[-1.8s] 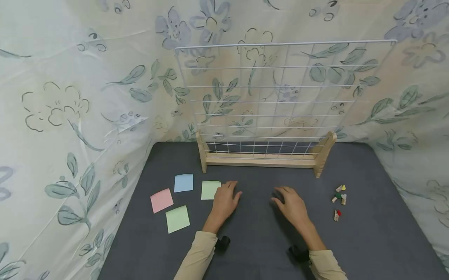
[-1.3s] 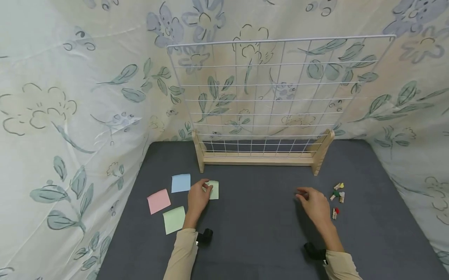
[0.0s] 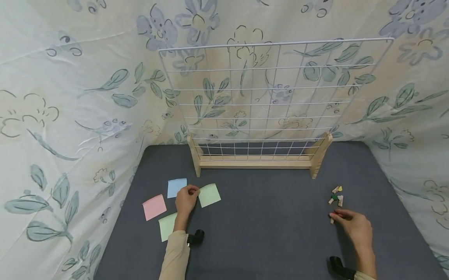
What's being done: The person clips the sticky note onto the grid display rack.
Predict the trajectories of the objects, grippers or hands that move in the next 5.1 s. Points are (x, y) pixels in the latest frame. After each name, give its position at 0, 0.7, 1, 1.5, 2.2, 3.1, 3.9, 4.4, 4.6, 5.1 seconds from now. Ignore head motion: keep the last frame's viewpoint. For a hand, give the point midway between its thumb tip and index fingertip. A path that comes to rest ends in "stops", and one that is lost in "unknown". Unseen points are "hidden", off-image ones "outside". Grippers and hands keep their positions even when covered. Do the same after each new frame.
light green sticky note: (209, 195) (213, 197) (214, 196) (214, 197) (218, 193) (219, 183) (218, 171) (217, 162) (216, 159) (213, 151)
wooden clip with red heart: (332, 218) (326, 214) (320, 208) (307, 200) (284, 186) (271, 173) (262, 162) (257, 153) (254, 150) (249, 140)
left hand: (199, 191) (204, 192) (205, 190) (207, 188) (211, 184) (212, 174) (211, 162) (208, 153) (206, 150) (204, 141)
right hand: (337, 214) (330, 212) (322, 207) (309, 198) (285, 185) (272, 172) (262, 160) (257, 152) (255, 149) (250, 140)

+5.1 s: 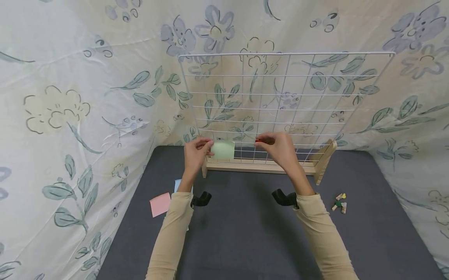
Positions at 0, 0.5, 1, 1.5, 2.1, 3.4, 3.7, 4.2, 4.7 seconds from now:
light green sticky note: (223, 150) (222, 143) (221, 136) (221, 128) (220, 115) (214, 86) (215, 81) (215, 77) (214, 77)
wooden clip with red heart: (257, 142) (255, 136) (248, 130) (243, 119) (238, 106) (226, 71) (223, 62) (216, 48) (213, 50)
left hand: (214, 141) (213, 135) (211, 126) (210, 116) (208, 104) (201, 74) (202, 71) (201, 64) (201, 63)
right hand: (257, 142) (254, 136) (248, 129) (244, 118) (237, 105) (226, 67) (222, 58) (214, 42) (212, 44)

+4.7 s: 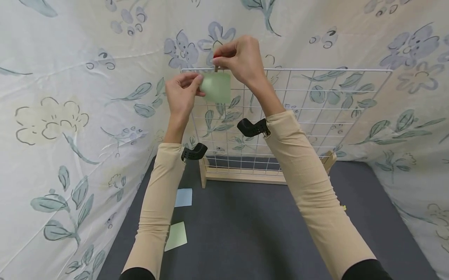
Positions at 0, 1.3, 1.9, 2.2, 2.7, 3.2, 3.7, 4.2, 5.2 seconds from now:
left hand: (203, 75) (202, 82) (195, 103) (191, 115) (189, 131) (182, 147) (178, 168) (168, 183) (163, 221)
right hand: (215, 58) (233, 73) (257, 99) (271, 113) (285, 128) (298, 147) (311, 165) (317, 179) (351, 211)

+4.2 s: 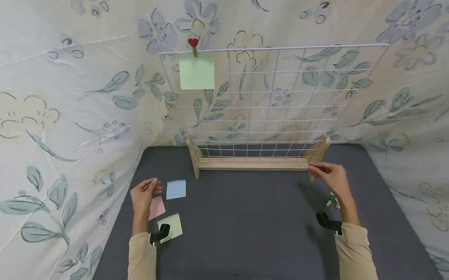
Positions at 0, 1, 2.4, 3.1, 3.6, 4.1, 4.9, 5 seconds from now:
light green sticky note: (171, 227) (171, 227) (173, 215) (183, 196) (194, 189) (208, 178) (222, 163) (222, 160)
wooden clip with lilac heart: (337, 203) (337, 203) (342, 192) (319, 179) (304, 171) (293, 164) (287, 149) (285, 147)
left hand: (157, 180) (155, 218) (164, 209) (173, 193) (185, 183) (200, 171) (213, 153) (213, 150)
right hand: (312, 167) (346, 197) (344, 190) (321, 176) (305, 169) (294, 160) (286, 145) (286, 142)

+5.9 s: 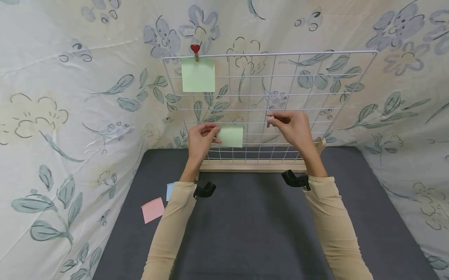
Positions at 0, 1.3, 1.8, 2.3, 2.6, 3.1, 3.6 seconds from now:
light green sticky note: (230, 136) (244, 103) (244, 83) (244, 78) (244, 76) stops
wooden clip with lilac heart: (269, 121) (265, 77) (259, 56) (250, 48) (248, 49) (246, 50) (244, 51)
left hand: (220, 126) (232, 91) (231, 70) (231, 64) (230, 61) (232, 59) (233, 58)
right hand: (271, 117) (265, 71) (259, 47) (249, 40) (247, 41) (245, 43) (245, 45)

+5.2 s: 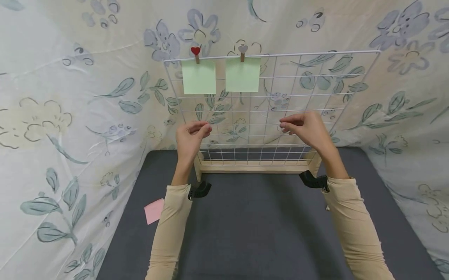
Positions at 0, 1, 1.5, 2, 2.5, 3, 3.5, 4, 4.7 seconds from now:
pink sticky note: (154, 211) (154, 211) (154, 211) (154, 211) (154, 211) (161, 202) (160, 206) (162, 201) (178, 189)
wooden clip with green heart: (328, 208) (328, 208) (328, 208) (328, 208) (328, 208) (326, 201) (325, 203) (329, 201) (324, 190)
left hand: (210, 124) (185, 157) (180, 170) (168, 192) (154, 202) (145, 206) (144, 209) (146, 209) (165, 192)
right hand: (283, 123) (311, 159) (319, 171) (327, 189) (339, 201) (335, 201) (331, 202) (336, 200) (331, 188)

